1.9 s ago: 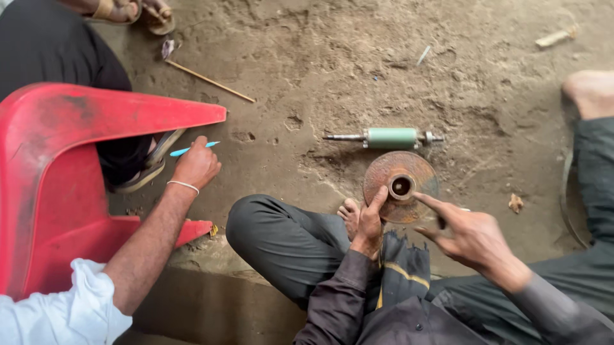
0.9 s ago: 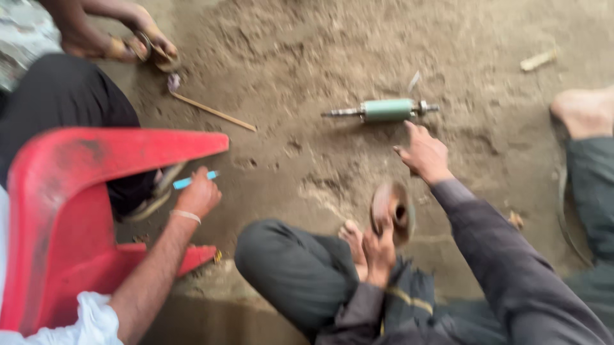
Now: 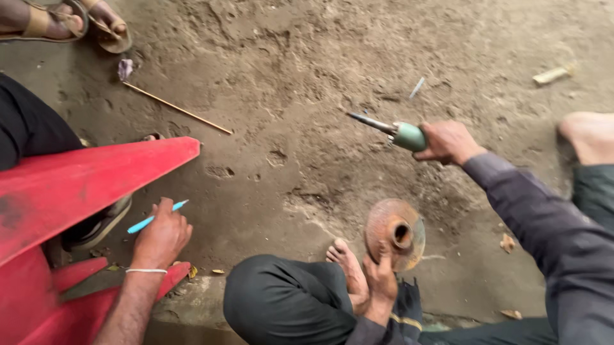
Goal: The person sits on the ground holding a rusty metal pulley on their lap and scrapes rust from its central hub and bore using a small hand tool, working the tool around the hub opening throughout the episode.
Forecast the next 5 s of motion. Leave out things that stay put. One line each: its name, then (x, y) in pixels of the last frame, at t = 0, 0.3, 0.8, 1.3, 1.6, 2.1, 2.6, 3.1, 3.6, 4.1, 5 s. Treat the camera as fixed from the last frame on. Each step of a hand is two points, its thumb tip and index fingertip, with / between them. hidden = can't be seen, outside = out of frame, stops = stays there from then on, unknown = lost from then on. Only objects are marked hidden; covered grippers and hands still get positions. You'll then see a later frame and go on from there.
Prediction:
rusty metal pulley disc: (395, 235) (397, 240) (406, 244) (438, 333) outside outside outside outside outside outside (393, 314)
green motor rotor with shaft: (411, 137) (456, 183) (468, 202) stops
dark piece of sandpaper: hidden hidden hidden hidden hidden hidden outside outside (457, 329) (470, 302) (443, 330)
left hand: (171, 225)/(170, 229) (169, 234)/(166, 240) (166, 241)/(161, 245) outside/(426, 323) outside outside outside outside outside outside/(348, 336) (351, 305)/(368, 283)
right hand: (410, 157)/(419, 132) (445, 201)/(469, 180) (472, 200)/(490, 201) (461, 304)/(413, 287) (456, 317)/(412, 293) (452, 317)/(405, 292) (454, 291)/(411, 275) (439, 291)/(407, 285) (428, 340)/(400, 312) (474, 295)/(455, 285) (436, 330)/(431, 309)

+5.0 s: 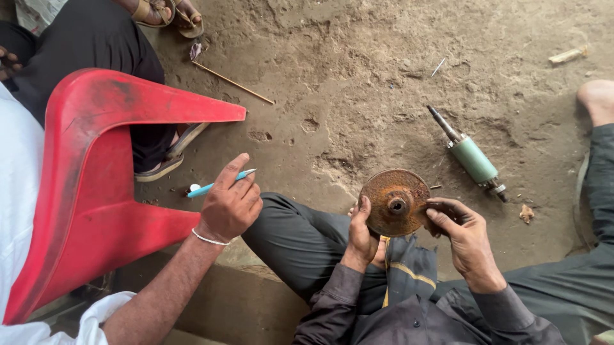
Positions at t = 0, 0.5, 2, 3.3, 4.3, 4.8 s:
rusty metal pulley disc: (395, 202) (396, 203) (378, 196) (371, 192) stops
dark piece of sandpaper: (436, 215) (414, 210) (436, 204) (423, 216) stops
left hand: (362, 197)/(377, 188) (375, 199)/(379, 189) (370, 190)/(348, 196) (417, 206)/(422, 202) (417, 211)/(421, 206) (418, 215)/(420, 206)

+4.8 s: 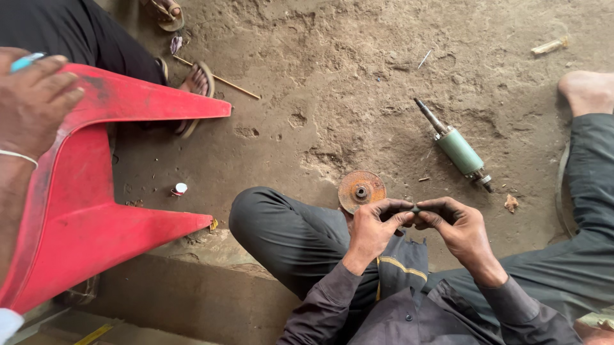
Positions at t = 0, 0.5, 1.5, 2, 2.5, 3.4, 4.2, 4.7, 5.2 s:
rusty metal pulley disc: (362, 193) (362, 193) (362, 190) (361, 181) (373, 181) (446, 190) (433, 159) (438, 153) (426, 159)
dark piece of sandpaper: (414, 212) (413, 213) (407, 203) (370, 183) (387, 184) (470, 224) (445, 186) (438, 185) (432, 181)
left hand: (409, 214)/(411, 204) (409, 213)/(412, 206) (374, 177)/(359, 173) (340, 162)/(340, 173) (356, 163)/(350, 171) (405, 166)/(404, 165) (409, 154)/(397, 170) (419, 162)/(413, 153) (416, 160)/(408, 157)
right hand: (424, 214)/(419, 205) (424, 217)/(421, 208) (402, 204)/(402, 199) (367, 181)/(364, 176) (382, 184)/(380, 178) (463, 232)/(469, 216) (440, 191)/(448, 181) (433, 189)/(438, 175) (445, 194)/(445, 177)

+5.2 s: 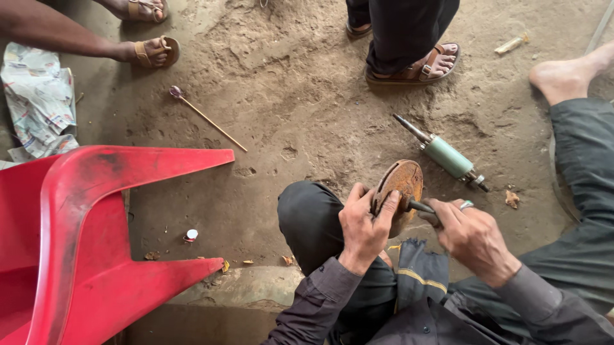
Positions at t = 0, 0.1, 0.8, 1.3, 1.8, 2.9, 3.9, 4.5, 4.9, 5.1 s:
dark piece of sandpaper: (421, 207) (416, 205) (416, 217) (415, 214) (411, 214) (413, 209) (404, 210) (411, 204) (412, 205) (416, 201)
left hand: (396, 193)/(391, 190) (398, 195)/(391, 188) (404, 203)/(395, 190) (403, 202)/(396, 193) (402, 203)/(396, 194) (402, 204)/(392, 193) (392, 171)/(395, 187) (391, 187)/(391, 183) (396, 190)/(396, 189) (401, 194)/(402, 193)
right hand: (436, 217)/(433, 201) (424, 211)/(427, 216) (413, 211)/(419, 215) (414, 214)/(420, 215) (411, 215)/(419, 216) (409, 213)/(410, 210) (404, 207)/(404, 202) (402, 198)/(402, 199) (405, 203)/(406, 197) (412, 200)/(412, 194)

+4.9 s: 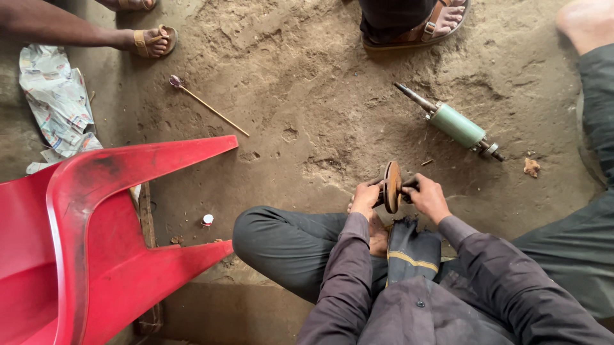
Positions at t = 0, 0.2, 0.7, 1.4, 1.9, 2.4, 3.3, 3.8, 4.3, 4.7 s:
rusty metal pulley disc: (391, 187) (399, 188) (401, 172) (386, 135) (386, 190) (345, 191) (348, 169) (348, 177) (357, 181) (362, 176)
dark piece of sandpaper: (410, 185) (414, 181) (416, 170) (404, 134) (398, 201) (391, 198) (383, 170) (396, 187) (403, 193) (394, 189)
left hand: (391, 172)/(392, 170) (397, 175)/(399, 173) (394, 162)/(390, 162) (378, 117)/(381, 114) (343, 190)/(387, 172) (336, 209)/(349, 148) (324, 172)/(353, 130) (323, 179)/(353, 131) (325, 185)/(365, 140) (331, 173)/(371, 147)
right hand: (402, 184)/(404, 178) (409, 180)/(410, 173) (408, 165)/(408, 161) (396, 126)/(398, 124) (402, 209)/(400, 195) (379, 197)/(384, 192) (378, 167)/(393, 183) (385, 179)/(398, 191) (407, 206)/(419, 202) (393, 197)/(407, 192)

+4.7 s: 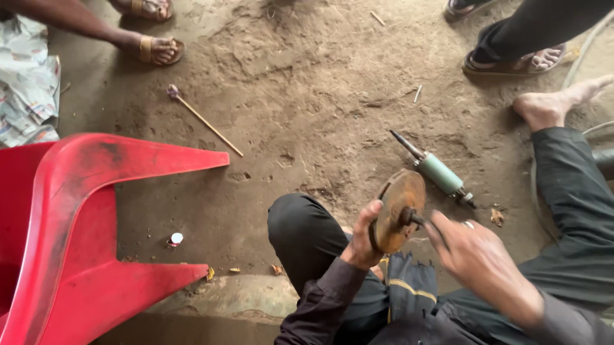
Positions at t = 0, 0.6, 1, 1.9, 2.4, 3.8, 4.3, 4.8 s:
rusty metal pulley disc: (398, 211) (394, 207) (387, 218) (391, 220) (397, 220) (399, 218) (398, 218) (399, 210)
dark piece of sandpaper: (426, 225) (424, 220) (437, 251) (419, 249) (414, 232) (423, 239) (423, 239) (418, 216)
left hand: (375, 204)/(403, 186) (371, 202)/(396, 186) (331, 212)/(373, 194) (348, 227)/(386, 202) (363, 225)/(398, 184) (371, 223)/(404, 183) (370, 220)/(403, 183) (409, 244)/(382, 177)
right hand: (426, 232)/(437, 230) (445, 234)/(454, 235) (449, 267)/(459, 262) (427, 268)/(440, 267) (412, 245)/(421, 242) (422, 247)/(432, 249) (421, 246)/(432, 248) (486, 290)/(485, 271)

